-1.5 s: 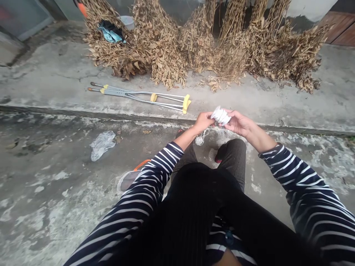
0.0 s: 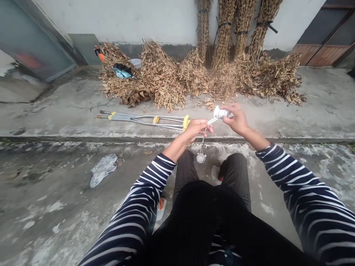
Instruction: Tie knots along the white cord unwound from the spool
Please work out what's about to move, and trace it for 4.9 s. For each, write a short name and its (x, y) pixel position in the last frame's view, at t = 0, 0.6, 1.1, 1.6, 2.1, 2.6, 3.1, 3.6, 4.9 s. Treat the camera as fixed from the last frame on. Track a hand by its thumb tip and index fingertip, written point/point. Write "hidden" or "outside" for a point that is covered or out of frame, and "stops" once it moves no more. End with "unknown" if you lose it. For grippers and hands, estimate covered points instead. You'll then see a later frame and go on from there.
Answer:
white spool of cord: (221, 113) (216, 131) (215, 139) (219, 128) (219, 130) (220, 130) (221, 130) (223, 127) (239, 74)
loose white cord: (205, 132) (203, 128) (207, 129) (207, 139) (207, 142) (204, 143) (202, 148) (201, 150) (221, 122)
left hand: (210, 126)/(211, 128) (207, 119)/(209, 121) (209, 119)/(210, 120) (205, 127)/(206, 123) (217, 133)/(220, 129) (218, 125)/(218, 125) (216, 130)/(221, 125) (219, 128)/(221, 127) unknown
right hand: (224, 118)/(220, 109) (221, 136)/(213, 130) (220, 143)/(210, 137) (224, 129)/(218, 122) (224, 130)/(217, 126) (225, 130)/(217, 126) (226, 131)/(217, 124) (229, 129)/(221, 122) (245, 70)/(237, 65)

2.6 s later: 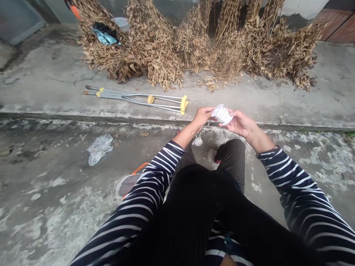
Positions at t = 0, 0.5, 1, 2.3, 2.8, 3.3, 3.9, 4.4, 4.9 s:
white spool of cord: (222, 115) (223, 115) (226, 112) (259, 39) (238, 81) (236, 78) (275, 34) (238, 73) (231, 84)
loose white cord: (203, 129) (201, 133) (200, 135) (225, 106) (217, 118) (215, 115) (220, 101) (218, 113) (217, 117)
right hand: (227, 115)/(219, 110) (229, 116)/(219, 108) (233, 115)/(224, 106) (269, 31)/(258, 25) (243, 81)/(239, 70) (242, 78)/(237, 64) (278, 38)/(281, 24) (243, 74)/(238, 61) (236, 85)/(229, 75)

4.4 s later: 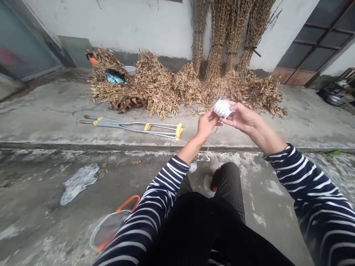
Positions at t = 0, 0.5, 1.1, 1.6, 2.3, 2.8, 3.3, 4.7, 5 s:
white spool of cord: (223, 109) (219, 116) (218, 122) (220, 121) (212, 136) (211, 144) (211, 152) (217, 140) (225, 125)
loose white cord: (211, 138) (210, 141) (208, 142) (207, 142) (199, 144) (201, 141) (202, 147) (199, 158) (207, 145)
left hand: (223, 116)/(222, 111) (216, 122)/(216, 124) (214, 132)/(214, 132) (212, 140)/(212, 140) (202, 135)/(203, 137) (202, 132)/(204, 133) (204, 135)/(205, 138) (214, 140)/(213, 141) (212, 145)/(211, 148)
right hand: (227, 109)/(222, 101) (223, 117)/(217, 109) (223, 123)/(216, 115) (222, 123)/(218, 115) (216, 142)/(210, 135) (216, 149)/(208, 138) (215, 155)/(208, 149) (223, 140)/(213, 134) (230, 127)/(223, 120)

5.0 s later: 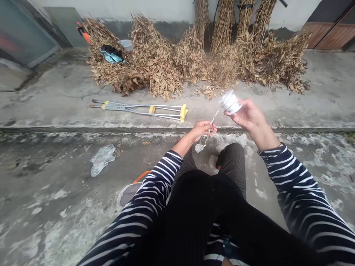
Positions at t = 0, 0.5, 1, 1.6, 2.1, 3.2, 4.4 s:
white spool of cord: (230, 103) (251, 78) (289, 31) (245, 77) (232, 99) (231, 102) (226, 107)
loose white cord: (210, 126) (220, 99) (208, 88) (223, 123) (213, 127) (213, 129) (210, 135)
left hand: (215, 126)/(215, 129) (205, 133)/(201, 135) (208, 94)/(210, 95) (215, 105)/(215, 97) (229, 102)/(229, 102) (226, 107)/(226, 98) (220, 114)/(220, 116)

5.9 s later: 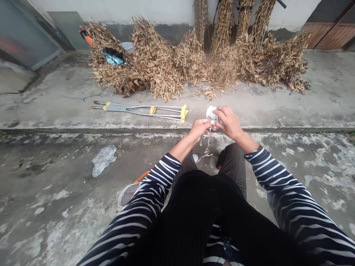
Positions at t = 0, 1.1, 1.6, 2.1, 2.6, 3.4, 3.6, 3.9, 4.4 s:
white spool of cord: (213, 114) (219, 114) (220, 106) (219, 110) (219, 99) (229, 103) (228, 101) (229, 96) (227, 88)
loose white cord: (210, 137) (201, 135) (206, 141) (210, 136) (211, 133) (209, 137) (212, 139) (207, 136) (206, 128)
left hand: (214, 123)/(216, 125) (209, 127)/(208, 131) (219, 123)/(218, 119) (215, 127)/(216, 130) (214, 128)/(216, 130) (209, 141)/(209, 142) (211, 147)/(212, 147) (207, 142)/(207, 144) (204, 137)/(207, 134)
right hand: (214, 121)/(211, 113) (221, 120)/(218, 113) (222, 114)/(219, 107) (222, 118)/(217, 112) (222, 108)/(217, 100) (228, 110)/(228, 101) (229, 109)/(228, 99) (230, 106)/(227, 96) (228, 101)/(224, 90)

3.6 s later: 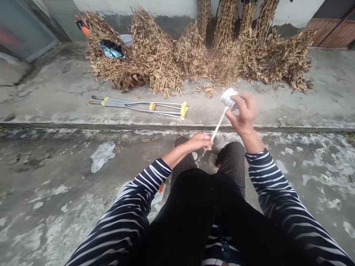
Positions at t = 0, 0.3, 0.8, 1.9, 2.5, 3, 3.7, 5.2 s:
white spool of cord: (230, 99) (231, 95) (229, 86) (225, 94) (215, 120) (210, 131) (219, 114) outside
loose white cord: (212, 138) (207, 135) (206, 127) (211, 124) (201, 129) (196, 127) (198, 132) (225, 91)
left hand: (211, 145)/(212, 146) (206, 141)/(206, 143) (204, 135)/(207, 132) (219, 115)/(221, 117) (206, 119)/(206, 122) (208, 121)/(207, 121) (218, 114)/(219, 112) (250, 1)/(253, 6)
right hand: (231, 108)/(230, 97) (232, 104)/(229, 94) (230, 99)/(226, 88) (226, 104)/(222, 97) (218, 125)/(213, 116) (215, 137)/(208, 131) (224, 113)/(216, 110) unknown

